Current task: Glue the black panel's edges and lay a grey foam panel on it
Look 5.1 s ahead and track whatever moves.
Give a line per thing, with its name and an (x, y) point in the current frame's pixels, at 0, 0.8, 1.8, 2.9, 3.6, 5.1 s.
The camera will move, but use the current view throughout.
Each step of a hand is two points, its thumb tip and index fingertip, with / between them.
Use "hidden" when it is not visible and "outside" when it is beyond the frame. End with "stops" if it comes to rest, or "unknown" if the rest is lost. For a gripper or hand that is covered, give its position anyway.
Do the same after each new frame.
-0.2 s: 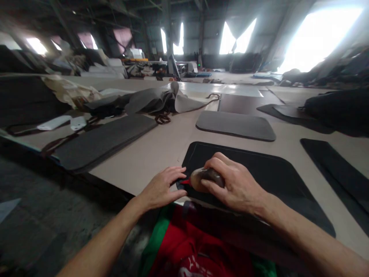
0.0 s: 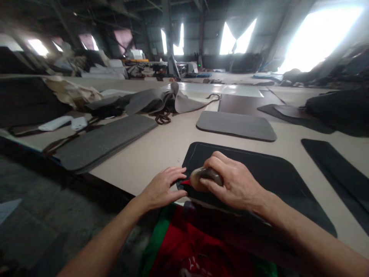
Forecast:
glue bottle with red nozzle: (203, 179) (201, 178) (198, 178) (202, 177) (200, 177) (220, 180)
right hand: (206, 179)/(207, 175) (205, 177)/(205, 174) (200, 174)/(200, 171) (203, 172)/(203, 170) (202, 172)/(202, 171) (221, 174)/(221, 170)

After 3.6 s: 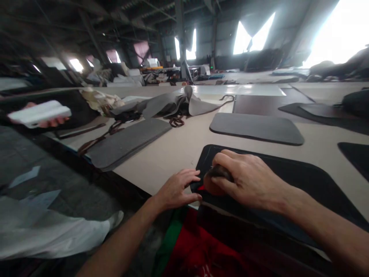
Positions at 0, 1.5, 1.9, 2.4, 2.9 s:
glue bottle with red nozzle: (216, 180) (236, 183) (232, 184) (267, 191) outside
right hand: (219, 175)/(218, 174) (239, 179)/(239, 175) (235, 179)/(234, 175) (266, 184)/(269, 181) outside

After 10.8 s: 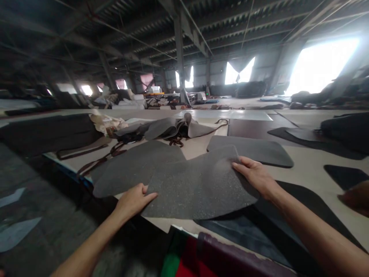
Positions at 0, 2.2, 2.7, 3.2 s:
grey foam panel: (193, 185) (267, 216) stops
left hand: (155, 194)/(144, 196) (200, 188)/(198, 181) (199, 196)/(198, 188) (193, 188)/(191, 178)
right hand: (232, 165)/(228, 163) (337, 231)/(352, 231) unknown

